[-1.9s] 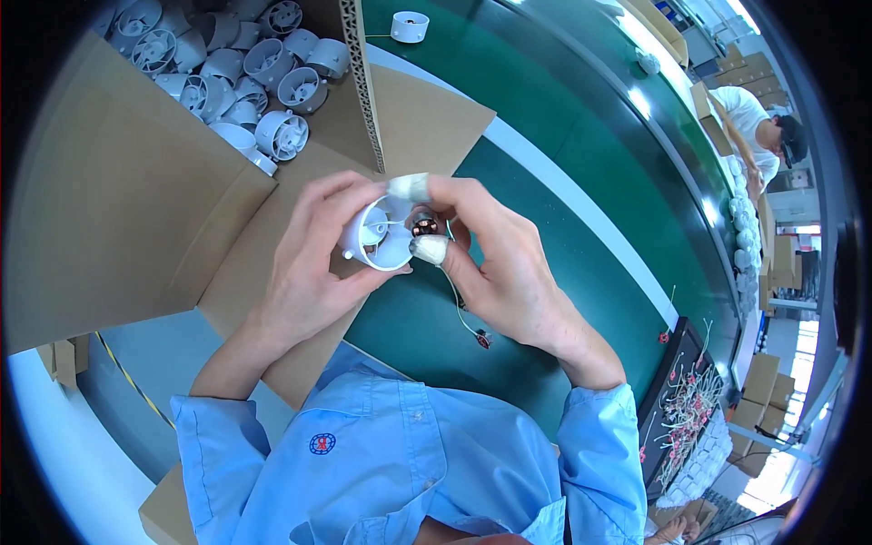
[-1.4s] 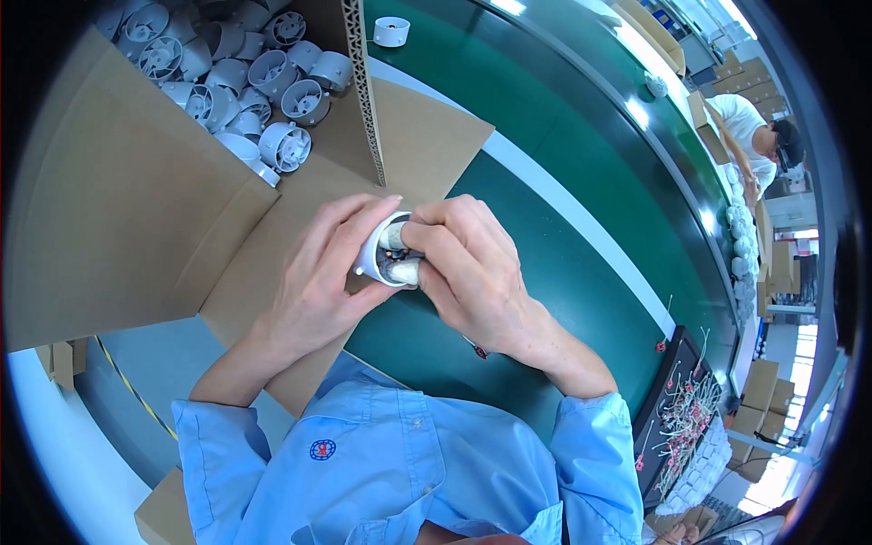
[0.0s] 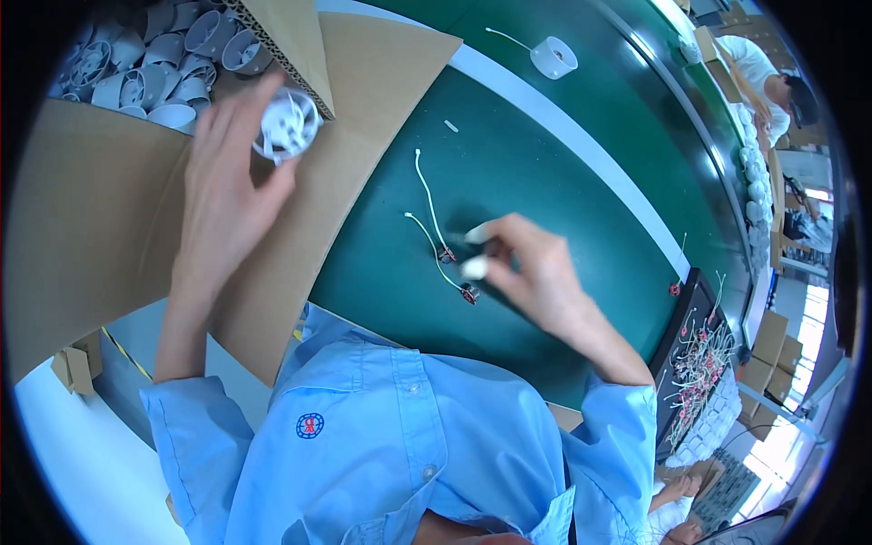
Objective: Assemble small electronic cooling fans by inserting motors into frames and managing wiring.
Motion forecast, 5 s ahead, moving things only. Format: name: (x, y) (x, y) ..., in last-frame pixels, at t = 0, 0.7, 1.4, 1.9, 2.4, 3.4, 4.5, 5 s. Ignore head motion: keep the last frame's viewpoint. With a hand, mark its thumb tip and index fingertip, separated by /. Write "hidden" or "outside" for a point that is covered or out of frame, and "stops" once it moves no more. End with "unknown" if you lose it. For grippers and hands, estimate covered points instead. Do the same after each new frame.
white round fan frame: (286, 125) (295, 194) (318, 180) (346, 182) (348, 181) (358, 192) (571, 55) (571, 55)
small motor with white wire: (447, 255) (493, 165) (531, 145) (480, 125) (449, 124) (338, 202) (577, 68) (577, 68)
left hand: (265, 154)/(279, 87) (289, 229)/(286, 166) (331, 227)/(326, 135) (355, 233)/(348, 142) (357, 234)/(347, 136) (358, 224)/(344, 144) (269, 66)/(269, 36) (302, 160)/(298, 121)
right hand: (490, 251)/(487, 225) (504, 171)/(492, 156) (536, 143)/(521, 117) (472, 158)/(463, 98) (439, 148)/(428, 102) (387, 201)/(365, 181) (582, 122)/(588, 106) (468, 288)/(469, 264)

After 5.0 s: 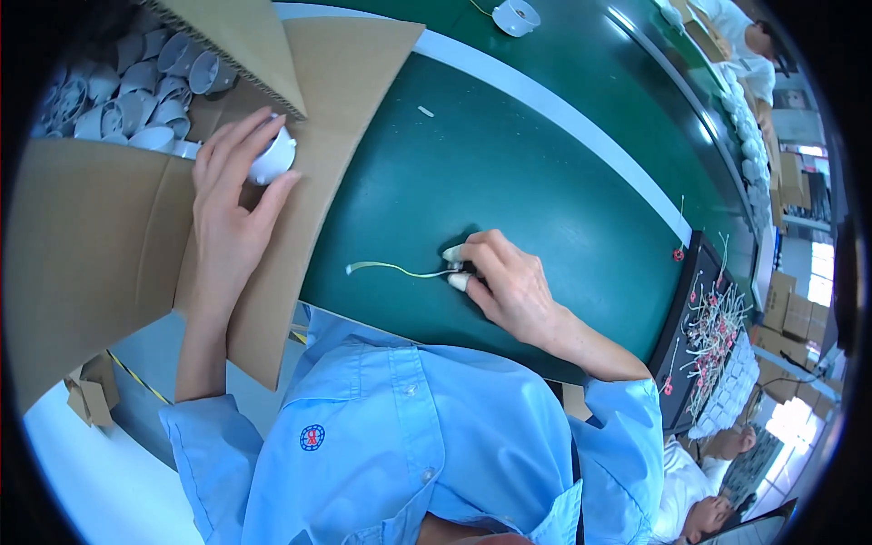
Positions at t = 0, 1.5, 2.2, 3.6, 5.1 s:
small motor with white wire: (456, 267) (416, 147) (352, 171) hidden hidden
white round fan frame: (272, 155) (287, 161) (300, 179) (604, 68) (757, 226)
left hand: (285, 163)/(276, 126) (327, 203)/(294, 118) (338, 210)/(314, 129) (315, 209)/(323, 140) (667, 319)/(710, 286)
right hand: (466, 273)/(464, 248) (420, 167)/(413, 124) (381, 183)/(355, 152) (557, 61)/(565, 57) (715, 334)/(718, 349)

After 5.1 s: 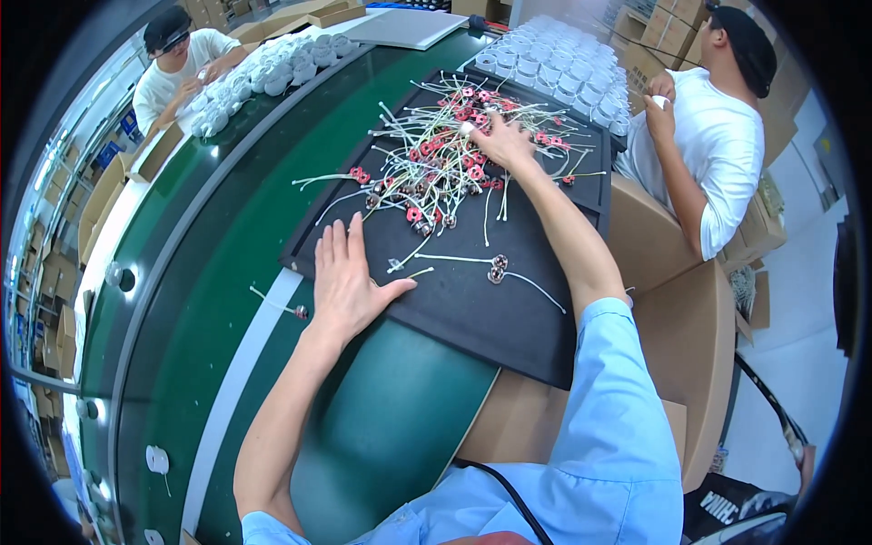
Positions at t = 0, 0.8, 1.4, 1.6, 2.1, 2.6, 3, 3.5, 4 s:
bunch of red wired motors: (436, 163) (445, 160) (427, 173) (418, 200) (429, 234) (440, 220) (368, 283) (283, 521) outside
left hand: (406, 283)/(352, 216) (446, 227)/(409, 157) (431, 210)/(397, 157) (432, 253)/(397, 188) (410, 224)/(376, 174) (450, 182)/(434, 187) (381, 223)/(384, 231) (253, 497)/(260, 484) outside/(222, 534)
right hand: (464, 131)/(493, 111) (430, 128)/(438, 109) (421, 158)/(418, 151) (414, 215)/(409, 199) (469, 277)/(477, 196) (440, 249)/(444, 180) (374, 328)/(374, 242) (313, 518)/(253, 491) (276, 375)/(252, 362)

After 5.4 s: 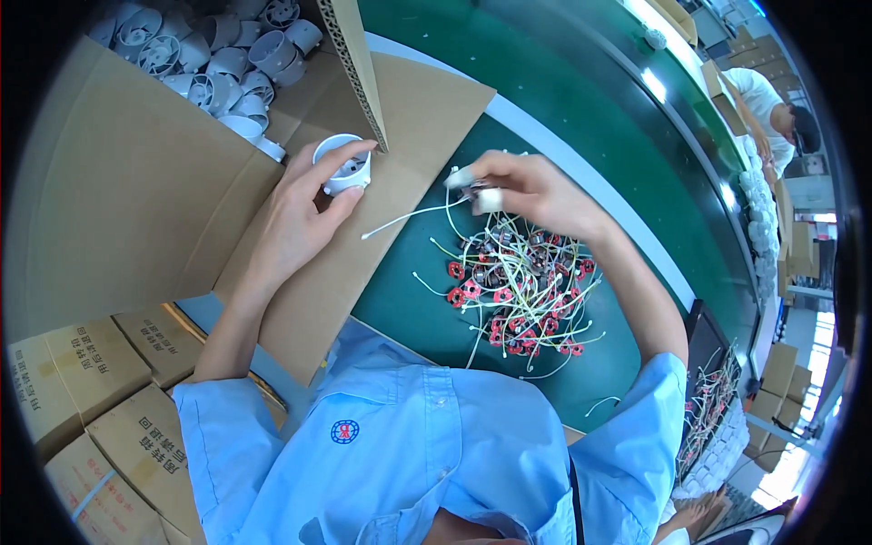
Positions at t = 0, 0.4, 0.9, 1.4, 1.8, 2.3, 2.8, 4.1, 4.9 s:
white round fan frame: (343, 163) (353, 188) (385, 213) (401, 194) (396, 191) (401, 185) (399, 186) (413, 206) (403, 192)
small motor with white wire: (471, 193) (490, 234) (623, 215) (598, 189) (543, 179) (507, 189) (507, 188) (422, 204) (408, 192)
left hand: (355, 195)/(366, 145) (360, 212)/(357, 150) (416, 244)/(406, 154) (422, 224)/(417, 143) (426, 222)/(407, 142) (417, 215)/(415, 136) (414, 219)/(411, 143) (422, 225)/(434, 161) (421, 221)/(425, 152)
right hand: (487, 202)/(465, 176) (500, 238)/(485, 230) (619, 229)/(605, 194) (590, 205)/(584, 157) (542, 194)/(527, 153) (517, 207)/(490, 161) (507, 214)/(490, 163) (449, 214)/(442, 192) (433, 199)/(426, 175)

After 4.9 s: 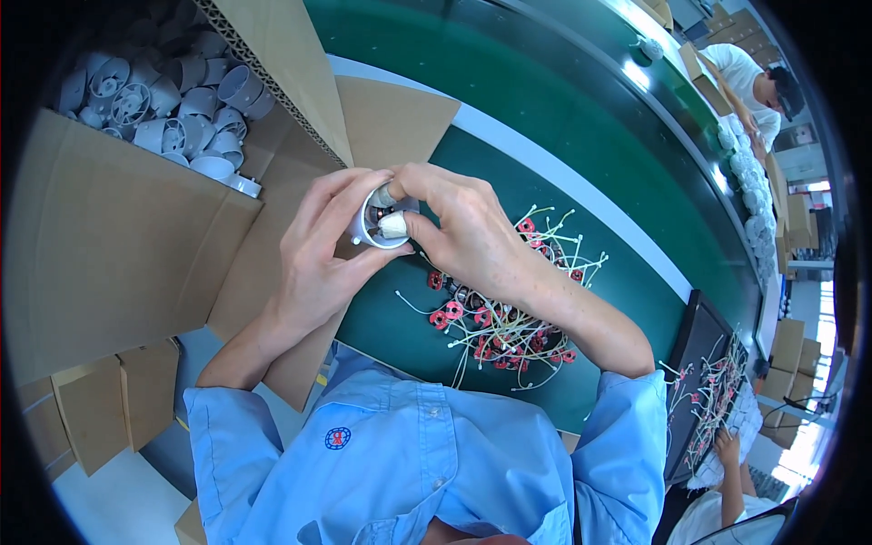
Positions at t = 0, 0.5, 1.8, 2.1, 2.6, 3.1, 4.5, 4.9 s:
white round fan frame: (380, 215) (555, 108) (492, 69) stops
small motor with white wire: (380, 217) hidden (505, 78) stops
white round fan frame: hidden hidden (319, 195) (313, 229) (353, 226) (385, 227) (396, 238) (399, 236)
small motor with white wire: hidden hidden (550, 212) (597, 184) (594, 175) (547, 204) (526, 265) (496, 281)
left hand: (396, 244)/(389, 176) (288, 99)/(274, 58) (295, 201)/(315, 161) (316, 250)/(339, 195) (379, 275)/(375, 197) (398, 259)/(391, 177) (427, 275)/(399, 195) (424, 272)/(401, 194)
right hand: (406, 221)/(395, 198) (563, 108)/(563, 98) (568, 217)/(552, 182) (603, 201)/(591, 156) (594, 195)/(585, 144) (539, 217)/(549, 177) (519, 272)/(519, 259) (506, 296)/(510, 286)

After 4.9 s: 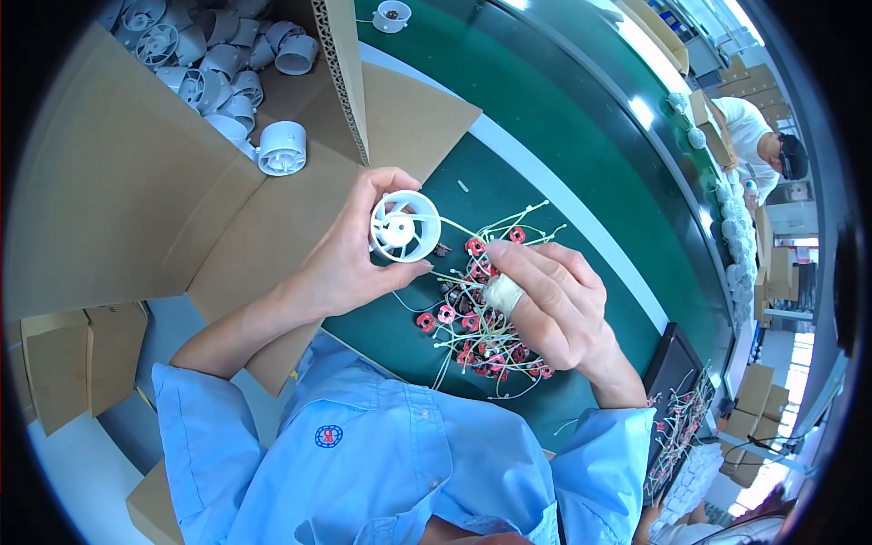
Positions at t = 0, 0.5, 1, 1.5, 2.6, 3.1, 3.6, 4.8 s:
white round fan frame: (405, 226) (415, 251) (422, 243) (423, 232) (547, 125) stops
small motor with white wire: (496, 283) (477, 259) (458, 234) (429, 237) hidden (543, 118) stops
white round fan frame: (281, 149) (281, 149) (281, 149) (281, 149) (283, 130) (344, 227) (352, 219) (358, 219)
small motor with white wire: (441, 251) (441, 251) (441, 251) (441, 251) (441, 251) (475, 226) (544, 222) (503, 170)
left hand: (422, 267)/(413, 185) (414, 284)/(430, 214) (439, 280)/(439, 196) (420, 257)/(437, 185) (283, 161)/(293, 118) (356, 263)/(375, 213) (360, 260)/(373, 192) (364, 256)/(377, 178)
right hand: (503, 299)/(512, 289) (526, 329)/(527, 313) (465, 274)/(443, 228) (459, 246)/(445, 223) (535, 171)/(532, 149) (484, 251)/(470, 223) (558, 222)/(531, 184) (536, 162)/(491, 171)

